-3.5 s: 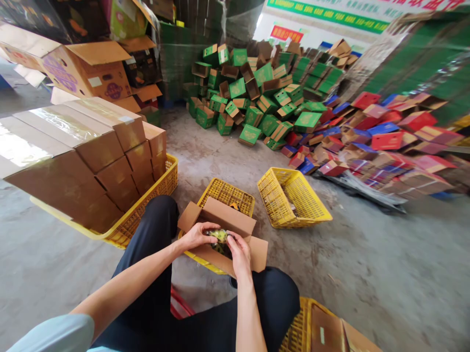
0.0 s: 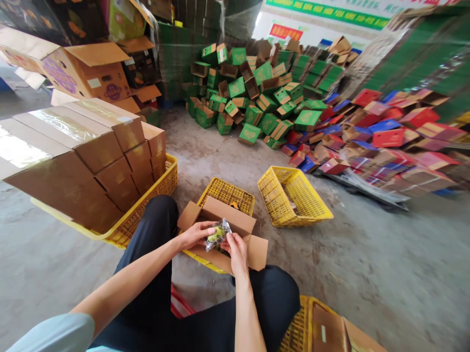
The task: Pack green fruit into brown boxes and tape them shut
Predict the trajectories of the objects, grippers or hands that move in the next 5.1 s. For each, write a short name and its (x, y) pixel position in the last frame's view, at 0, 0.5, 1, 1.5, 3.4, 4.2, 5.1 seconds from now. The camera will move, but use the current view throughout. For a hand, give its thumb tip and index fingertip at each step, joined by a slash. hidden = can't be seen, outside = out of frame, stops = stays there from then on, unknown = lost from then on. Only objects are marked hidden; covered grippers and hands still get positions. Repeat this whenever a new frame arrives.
green fruit in clear wrapper: (218, 235) (227, 230) (220, 231) (222, 238) (216, 239) hidden hidden
left hand: (215, 230)/(220, 224) (215, 228)/(216, 224) (213, 227)/(214, 223) (212, 221)/(215, 230) (216, 235)/(215, 229) (219, 224)/(217, 224) (213, 224)/(208, 226)
right hand: (227, 233)/(224, 237) (236, 232)/(234, 236) (233, 232)/(233, 231) (231, 233)/(230, 233) (229, 244)/(222, 236) (235, 242)/(231, 235) (228, 235)/(229, 229)

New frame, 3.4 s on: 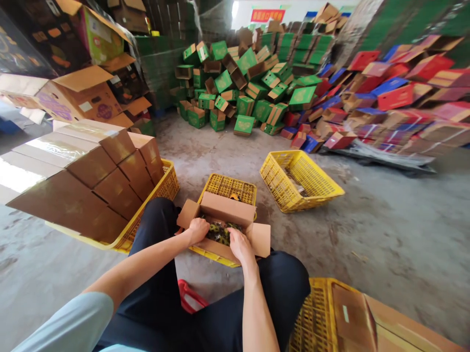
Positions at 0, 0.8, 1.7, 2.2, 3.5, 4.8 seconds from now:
green fruit in clear wrapper: hidden (222, 229) (218, 225) (221, 224) (219, 229) (213, 232)
left hand: (218, 228)/(217, 223) (219, 217)/(217, 217) (210, 217)/(207, 220) (208, 216)/(212, 215) (211, 224)/(216, 225) (212, 229)/(218, 222)
right hand: (231, 234)/(224, 228) (236, 231)/(232, 225) (226, 225)/(228, 220) (234, 223)/(236, 223) (232, 223)/(231, 224) (224, 225)/(224, 222)

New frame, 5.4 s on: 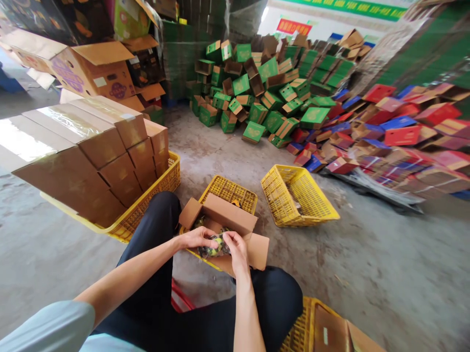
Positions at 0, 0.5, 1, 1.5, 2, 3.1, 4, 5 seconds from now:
green fruit in clear wrapper: (215, 245) (221, 235) (221, 233) (220, 233) (219, 231) (204, 225) hidden hidden
left hand: (218, 245)/(220, 244) (216, 233)/(216, 227) (216, 234)/(218, 231) (213, 220)/(218, 225) (216, 236)/(218, 222) (209, 235)/(208, 235) (217, 238)/(217, 225) (212, 218)/(216, 224)

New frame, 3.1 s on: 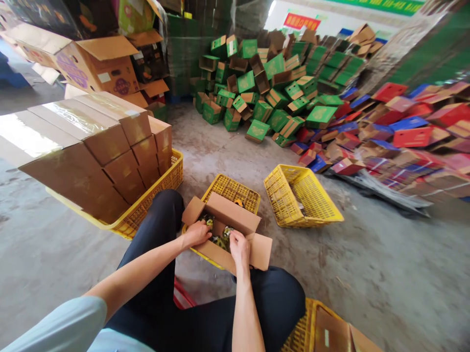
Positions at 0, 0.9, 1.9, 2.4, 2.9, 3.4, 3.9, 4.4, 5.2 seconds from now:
green fruit in clear wrapper: (228, 235) (224, 236) (222, 233) (222, 233) (224, 231) (221, 232) (220, 236) (223, 232) (218, 231)
left hand: (211, 234)/(211, 234) (220, 238)/(220, 225) (216, 217)/(219, 223) (217, 235)/(221, 223) (219, 231)/(222, 224) (219, 236)/(220, 225) (217, 226)/(220, 227) (215, 218)/(220, 219) (216, 233)/(219, 210)
right hand: (230, 232)/(229, 232) (234, 232)/(235, 230) (232, 233)/(230, 228) (234, 230)/(232, 224) (226, 235)/(233, 221) (230, 233)/(230, 228) (230, 233)/(230, 232) (240, 230)/(239, 230) (231, 231)/(230, 225)

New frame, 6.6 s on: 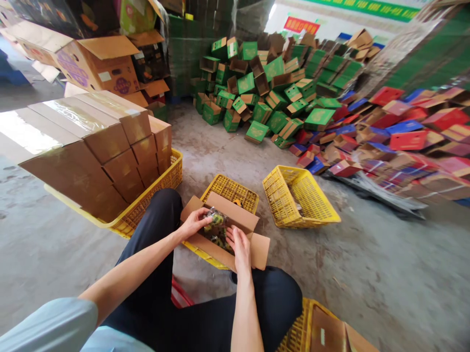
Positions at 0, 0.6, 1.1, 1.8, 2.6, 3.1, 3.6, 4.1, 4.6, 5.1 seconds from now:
green fruit in clear wrapper: hidden hidden (229, 238) (221, 228) (221, 230) (220, 229) (218, 226) (216, 227) (216, 230) (219, 233)
left hand: (214, 219)/(213, 216) (205, 225)/(209, 223) (207, 232)/(211, 231) (217, 230)/(220, 225) (215, 221)/(218, 224) (214, 218)/(218, 222) (210, 212)/(215, 220) (212, 215)/(211, 216) (213, 230)/(216, 209) (216, 230)/(218, 221)
right hand: (233, 228)/(227, 226) (211, 237)/(210, 237) (234, 236)/(231, 240) (245, 230)/(238, 234) (234, 230)/(236, 232) (234, 230)/(236, 231) (229, 232)/(230, 233) (229, 231)/(228, 231) (226, 233)/(226, 226) (226, 233)/(227, 226)

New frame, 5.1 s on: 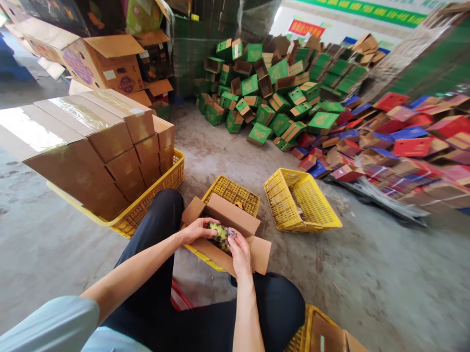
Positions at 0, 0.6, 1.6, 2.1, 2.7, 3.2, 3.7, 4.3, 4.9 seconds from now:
green fruit in clear wrapper: (220, 236) (221, 233) (219, 235) (211, 227) (209, 218) (209, 218) (209, 218) (209, 218) hidden
green fruit in clear wrapper: hidden hidden hidden (225, 244) (228, 240) (223, 226) (221, 240) (217, 234) (221, 231)
left hand: (217, 233)/(220, 224) (218, 232)/(218, 229) (215, 226)/(218, 217) (207, 226)/(213, 213) (212, 231)/(218, 223) (218, 230)/(222, 222) (219, 235)/(220, 229) (216, 223)/(211, 226) (216, 222)/(218, 219)
right hand: (228, 236)/(229, 229) (231, 235)/(232, 228) (223, 238)/(223, 228) (228, 239)/(226, 238) (231, 233)/(229, 236) (237, 234)/(230, 235) (232, 234)/(230, 231) (230, 232)/(226, 230) (232, 233)/(229, 227)

